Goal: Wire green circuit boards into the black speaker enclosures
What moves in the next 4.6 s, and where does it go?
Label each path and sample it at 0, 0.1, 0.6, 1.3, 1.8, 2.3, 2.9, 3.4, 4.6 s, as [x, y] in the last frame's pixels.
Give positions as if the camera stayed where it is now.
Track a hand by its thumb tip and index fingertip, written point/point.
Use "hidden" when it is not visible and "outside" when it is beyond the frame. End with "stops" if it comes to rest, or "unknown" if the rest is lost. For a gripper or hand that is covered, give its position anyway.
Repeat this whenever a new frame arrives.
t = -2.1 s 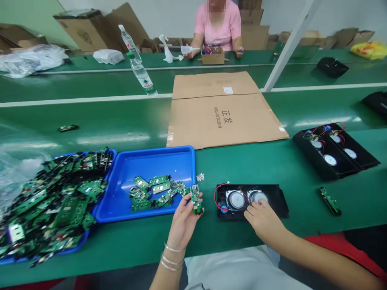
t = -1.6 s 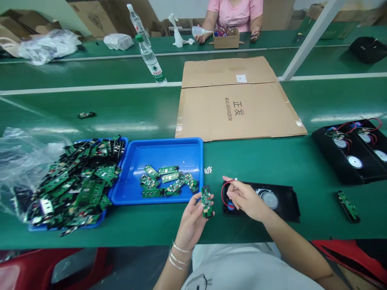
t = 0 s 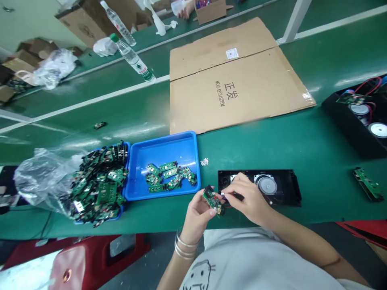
green circuit board: [214, 201] [214, 202] [214, 203] [211, 208] [195, 209] [239, 208] [235, 189] [235, 189] [237, 192]
left hand: [215, 209]/[211, 190] [216, 210]/[213, 190] [216, 211]/[215, 195] [213, 220]/[216, 206] [200, 218]/[200, 203] [244, 216]/[244, 205] [239, 192]/[240, 181] [238, 193]/[236, 182] [238, 197]/[241, 186]
right hand: [225, 194]/[222, 199] [224, 197]/[221, 201] [220, 201]/[218, 205] [220, 206]/[216, 210] [255, 190]/[245, 187] [276, 202]/[263, 202] [251, 187]/[246, 189] [258, 186]/[250, 186] [248, 191]/[243, 189]

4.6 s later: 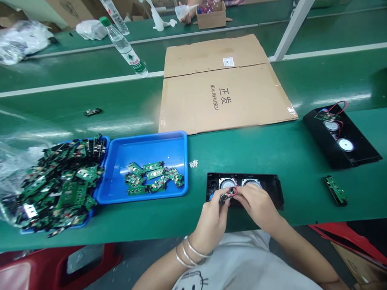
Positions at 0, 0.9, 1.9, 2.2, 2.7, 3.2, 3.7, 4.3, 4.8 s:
left hand: [227, 201]/[231, 190] [224, 206]/[228, 200] [229, 200]/[230, 191] [228, 200]/[230, 190] [227, 199]/[228, 190] [228, 200]/[232, 191] [227, 205]/[236, 198] [228, 205]/[233, 196] [230, 201]/[223, 195]
right hand: [237, 195]/[232, 194] [240, 187]/[235, 174] [241, 197]/[236, 197] [240, 197]/[236, 198] [252, 200]/[251, 203] [242, 202]/[235, 201] [240, 197]/[235, 189] [237, 197]/[234, 189] [242, 198]/[237, 194]

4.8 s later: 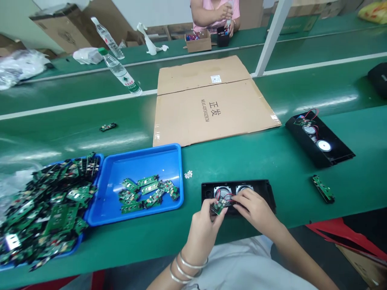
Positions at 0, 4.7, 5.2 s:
green circuit board: [220, 205] [322, 119] [322, 119]
green circuit board: hidden [156, 213] [155, 222]
black speaker enclosure: hidden [209, 89] [210, 100]
left hand: [224, 208]/[218, 204] [148, 222]/[161, 206] unknown
right hand: [236, 205]/[232, 201] [221, 144]/[217, 140] [198, 118]/[200, 113]

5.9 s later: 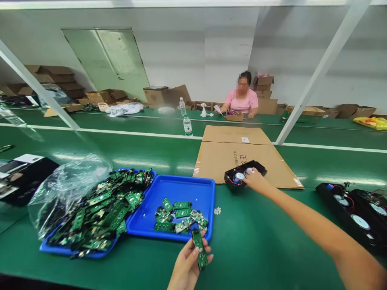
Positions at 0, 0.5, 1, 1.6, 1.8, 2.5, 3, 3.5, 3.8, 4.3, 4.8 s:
green circuit board: [200, 249] [222, 242] [216, 235] [222, 232] [225, 233] [226, 239] [229, 243] [234, 251] [243, 264] [253, 252] [251, 238]
black speaker enclosure: [245, 175] [269, 243] stops
left hand: [200, 246]/[201, 234] [224, 243]/[227, 231] [219, 237]/[216, 226] [223, 236]/[221, 226] [220, 233]/[224, 228] [227, 238]/[228, 234] [231, 247]/[231, 238] [239, 262]/[235, 244] [249, 281]/[246, 260] [260, 262]/[256, 249] [257, 241]/[251, 234]
right hand: [245, 185]/[245, 184] [253, 260]/[258, 263] [238, 241]/[232, 231] [249, 234]/[248, 246] [240, 230]/[243, 239] [236, 238]/[232, 241] [237, 244]/[234, 246] [245, 248]/[240, 247] [279, 240]/[272, 241] [303, 264]/[283, 265] [273, 238]/[269, 236]

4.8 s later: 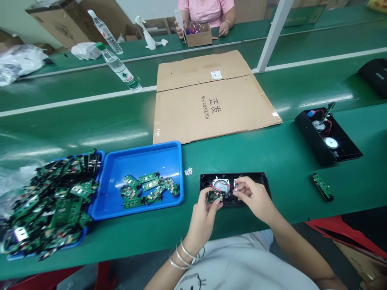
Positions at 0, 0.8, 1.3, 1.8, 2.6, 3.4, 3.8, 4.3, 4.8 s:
left hand: [219, 199]/[215, 192] [219, 198]/[218, 191] [217, 202]/[221, 194] [212, 204]/[214, 196] [216, 196]/[212, 195] [219, 202]/[219, 200] [216, 201]/[217, 199] [216, 202]/[219, 201] [216, 199]/[215, 193]
right hand: [236, 190]/[233, 189] [224, 198]/[225, 202] [223, 197]/[220, 194] [221, 197]/[219, 191] [236, 199]/[230, 201] [225, 196]/[227, 203] [226, 196]/[223, 187] [225, 199]/[222, 195] [235, 201]/[231, 185]

